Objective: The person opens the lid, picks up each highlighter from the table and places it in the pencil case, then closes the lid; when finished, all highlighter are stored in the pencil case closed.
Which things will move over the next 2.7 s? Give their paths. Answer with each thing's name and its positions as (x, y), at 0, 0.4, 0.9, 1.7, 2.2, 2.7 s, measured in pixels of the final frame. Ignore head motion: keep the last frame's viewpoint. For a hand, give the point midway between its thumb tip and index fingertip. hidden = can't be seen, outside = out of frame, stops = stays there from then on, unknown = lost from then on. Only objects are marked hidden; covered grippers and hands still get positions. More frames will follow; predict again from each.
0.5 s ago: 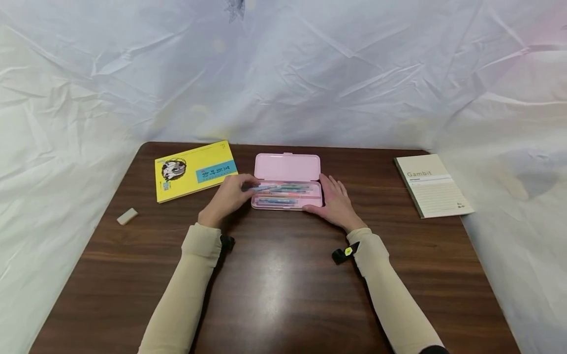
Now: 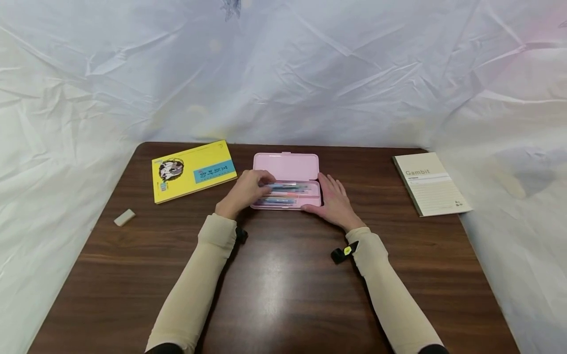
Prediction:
left hand: (274, 186) (285, 186) (290, 188) (274, 172) (263, 152) (260, 150)

